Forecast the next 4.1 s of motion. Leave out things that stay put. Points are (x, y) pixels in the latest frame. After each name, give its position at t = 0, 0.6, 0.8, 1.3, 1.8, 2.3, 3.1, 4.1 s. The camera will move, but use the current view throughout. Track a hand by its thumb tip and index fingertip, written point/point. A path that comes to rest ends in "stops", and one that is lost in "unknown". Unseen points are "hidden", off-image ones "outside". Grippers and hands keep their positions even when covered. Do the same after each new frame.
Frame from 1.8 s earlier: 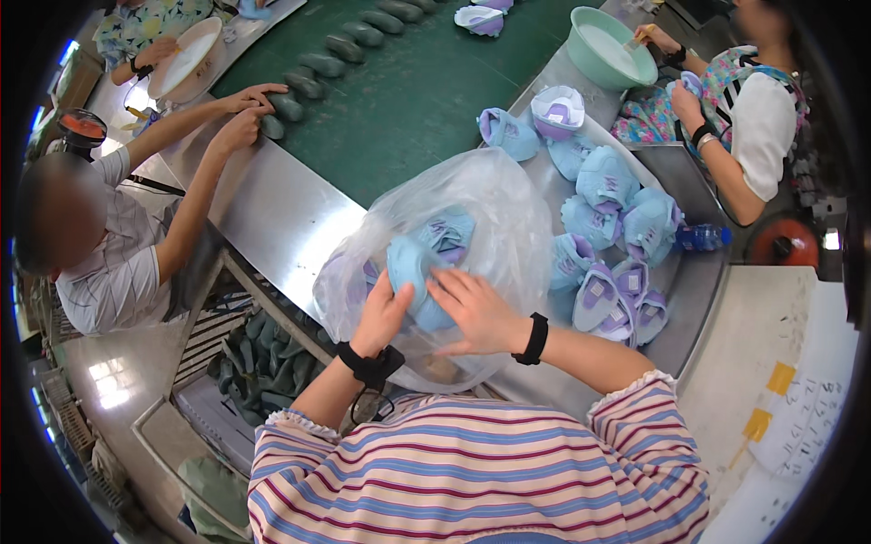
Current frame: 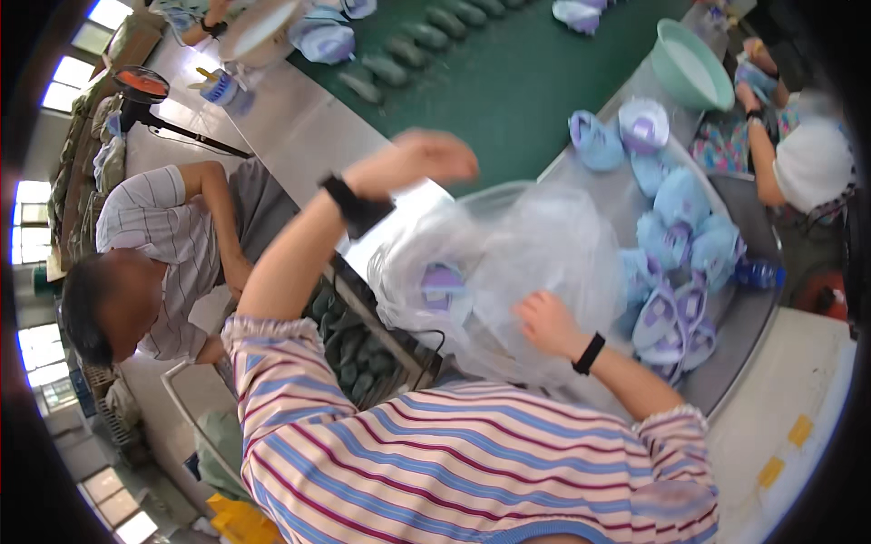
clear plastic bag: (510, 279) (510, 267) (524, 266) (543, 304) (533, 299) (609, 340) (671, 466) (548, 526)
bunch of blue and purple shoe uppers: (441, 287) (455, 294) (422, 301) (439, 302) (439, 156) (540, 122) hidden hidden
left hand: (439, 163)/(448, 154) (440, 256)/(448, 239) (460, 271)/(466, 250) (474, 246)/(497, 241) (412, 125)/(425, 122) (558, 279)/(583, 204) (620, 490)/(685, 494) (554, 539)/outside
right hand: (522, 334)/(513, 313) (528, 324)/(521, 315) (552, 340)/(547, 322) (567, 281)/(565, 274) (582, 357)/(579, 354) (662, 382)/(666, 371) (622, 458)/(650, 439) (518, 541)/outside

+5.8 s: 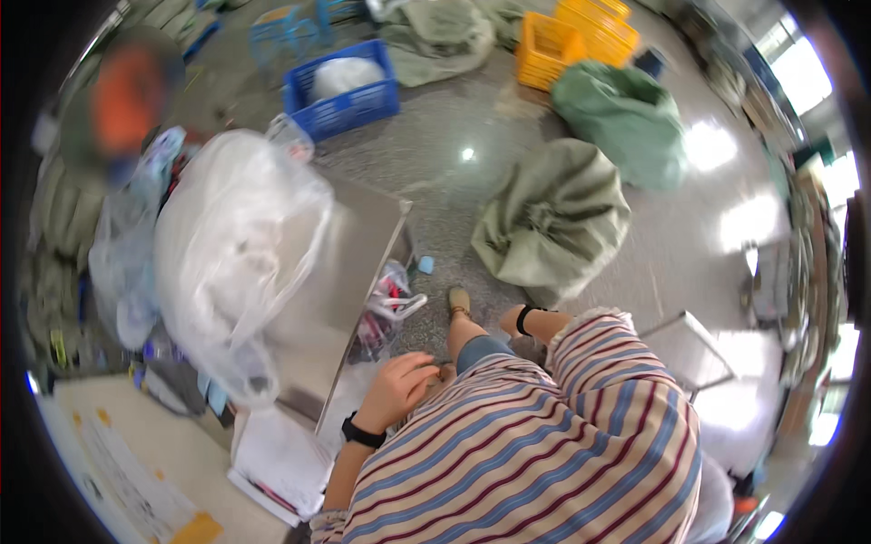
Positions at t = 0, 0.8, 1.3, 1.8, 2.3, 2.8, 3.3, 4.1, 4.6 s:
olive woven sack: (551, 220) (551, 220) (564, 210) (583, 215) (580, 204) (567, 200) (567, 200) (567, 200) hidden
clear bag of blue shoe uppers: hidden hidden hidden hidden (575, 185) (574, 172) (569, 165) (269, 114) outside
clear bag of blue and purple shoe uppers: hidden hidden hidden hidden (605, 230) (602, 217) (574, 248) outside (146, 204)
left hand: (427, 378)/(433, 364) (508, 252)/(511, 246) (578, 314)/(577, 312) (587, 251)/(582, 252) (535, 121)/(536, 123) (576, 184)/(595, 170) (565, 160)/(569, 158) (243, 275)/(199, 189) outside
right hand: (512, 333)/(509, 332) (568, 268)/(572, 253) (570, 241)/(569, 243) (647, 235)/(656, 229) (652, 249)/(651, 242) (602, 214)/(604, 209) (585, 258)/(586, 252) outside unknown

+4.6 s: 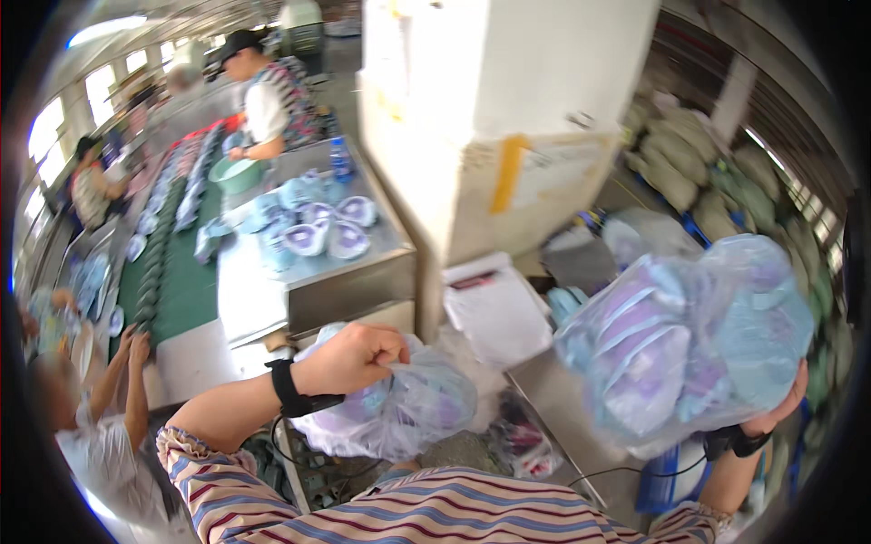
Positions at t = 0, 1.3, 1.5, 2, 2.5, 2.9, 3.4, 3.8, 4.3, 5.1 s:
clear bag of blue shoe uppers: (385, 397) (239, 314) (234, 306) (239, 314) (237, 317) (245, 315) (194, 255) (240, 329) (225, 327) (223, 306)
clear bag of blue and purple shoe uppers: (687, 343) (345, 263) (349, 269) (353, 254) (320, 241) (342, 268) (334, 265) stops
left hand: (382, 370)/(369, 357) (199, 285)/(198, 281) (235, 312)/(232, 294) (254, 341)/(241, 318) (233, 318)/(219, 297) (283, 346)/(284, 329) (159, 254)/(152, 248) (206, 351)/(199, 347) (240, 325)/(225, 317) (203, 290)/(207, 281)
right hand: (794, 377)/(789, 343) (372, 208)/(372, 206) (336, 245)/(320, 228) (336, 218)/(315, 214) (322, 201)/(304, 211) (321, 237)/(307, 241) (274, 213)/(266, 209) (263, 225)/(254, 227) (198, 258)/(202, 260) (214, 281)/(212, 277)

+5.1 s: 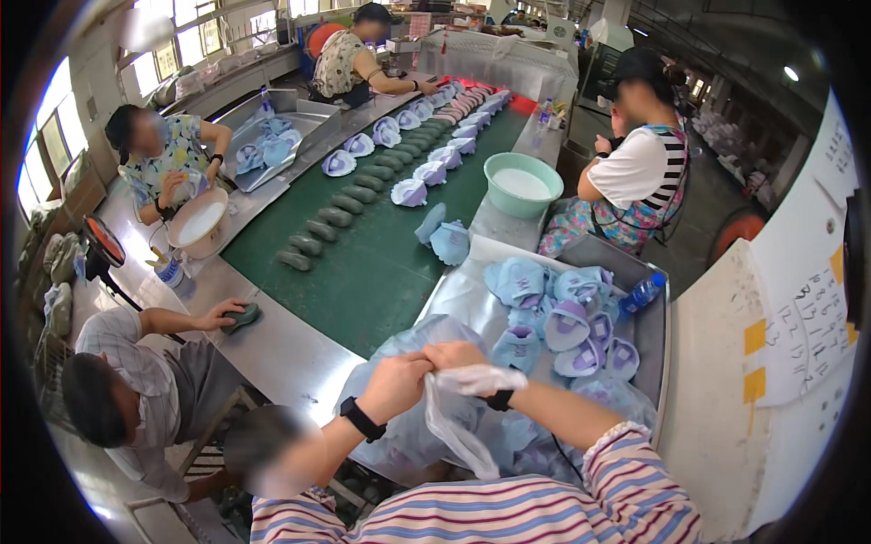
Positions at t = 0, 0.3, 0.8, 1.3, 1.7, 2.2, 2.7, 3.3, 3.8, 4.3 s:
clear bag of blue shoe uppers: (422, 394) (410, 374) (422, 378) (422, 382) (428, 371) (442, 390) hidden hidden (422, 380) (428, 392)
left hand: (413, 374)/(427, 366) (320, 392)/(325, 382) (338, 391)/(340, 389) (395, 417)/(401, 382) (403, 457)/(414, 412) (439, 425)/(455, 386) (539, 419)/(565, 391) (494, 363)/(507, 346) (354, 331)/(351, 331) (360, 351)/(360, 345)
right hand: (434, 362)/(434, 353) (521, 320)/(517, 310) (534, 319)/(519, 303) (452, 372)/(450, 370) (446, 442)/(439, 435) (493, 427)/(491, 415) (476, 365)/(481, 361) (480, 375)/(484, 367) (485, 333)/(480, 321) (500, 331)/(499, 332)

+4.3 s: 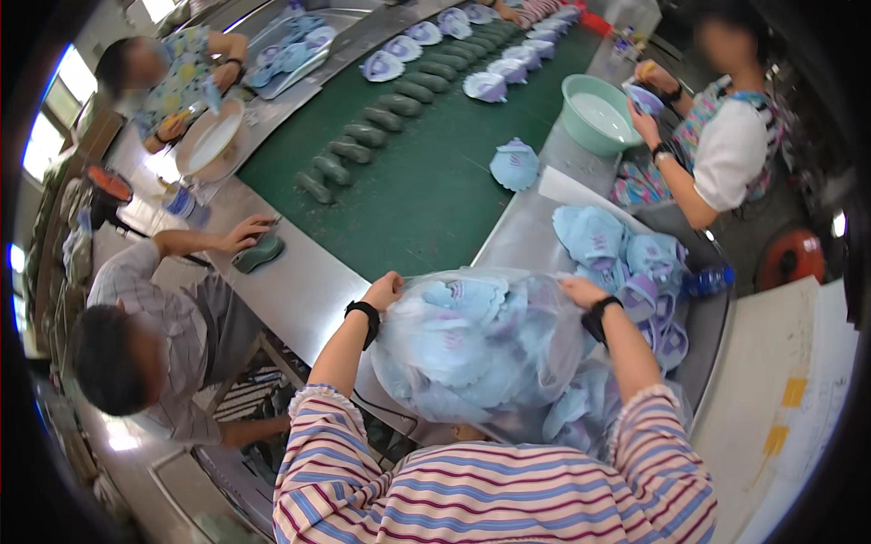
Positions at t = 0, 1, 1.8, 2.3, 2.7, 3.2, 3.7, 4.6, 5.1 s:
clear bag of blue shoe uppers: (474, 344) (479, 304) (477, 319) (465, 329) (468, 327) (482, 319) (497, 308) (482, 324) (487, 326)
left hand: (403, 289)/(403, 280) (464, 329)/(462, 324) (460, 413)/(453, 395) (433, 393)/(430, 393) (446, 392)/(420, 378) (423, 364)/(406, 355) (485, 374)/(482, 360) (489, 399)/(491, 370) (469, 393)/(478, 372)
right hand: (563, 288)/(560, 287) (556, 306)/(550, 292) (550, 361)/(546, 340) (528, 382)/(515, 360) (523, 396)/(511, 380) (526, 392)/(513, 376) (548, 358)/(538, 337) (512, 372)/(491, 355) (505, 385)/(481, 366)

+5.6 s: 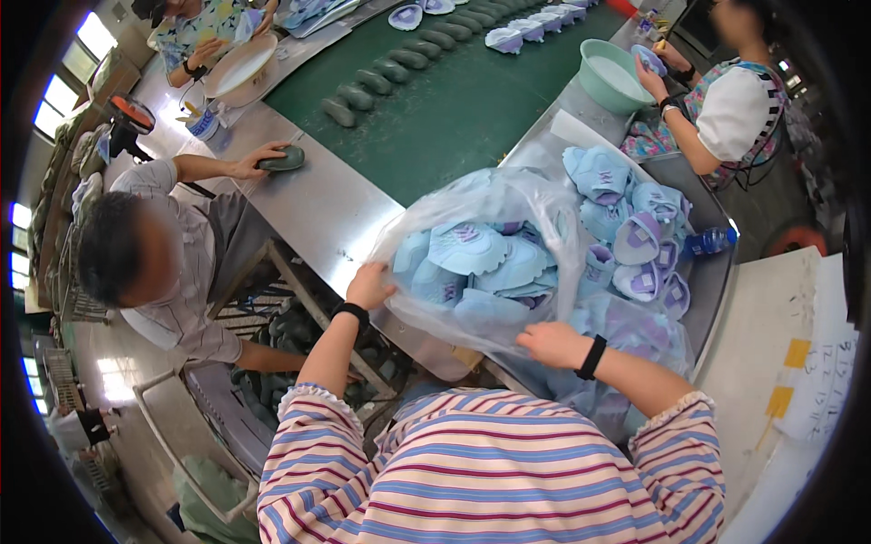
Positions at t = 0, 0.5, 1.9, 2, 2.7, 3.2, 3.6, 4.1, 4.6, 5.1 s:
stack of blue shoe uppers: (467, 248) (483, 254) (472, 141) (473, 140) (381, 157) (308, 80) (291, 74) (291, 74) hidden hidden
bunch of blue and purple shoe uppers: hidden hidden (501, 198) (497, 198) (535, 150) (585, 153) stops
thick stack of blue shoe uppers: hidden hidden hidden hidden (525, 267) (525, 267) (505, 290) (448, 264) (442, 218) (447, 171)
left hand: (393, 286)/(385, 265) (453, 242)/(439, 228) (465, 177)/(466, 164) (468, 179)/(469, 165) (372, 152)/(376, 150) (290, 88)/(295, 93) (422, 330)/(440, 266) (379, 345)/(393, 304) (431, 222)/(420, 197) (399, 187)/(425, 174)
right hand: (533, 350)/(526, 340) (523, 242)/(528, 240) (516, 210)/(532, 159) (503, 216)/(521, 164) (549, 139)/(542, 131) (489, 184)/(475, 169) (491, 289)/(486, 266) (451, 264)/(444, 234) (478, 221)/(486, 174) (475, 240)/(481, 187)

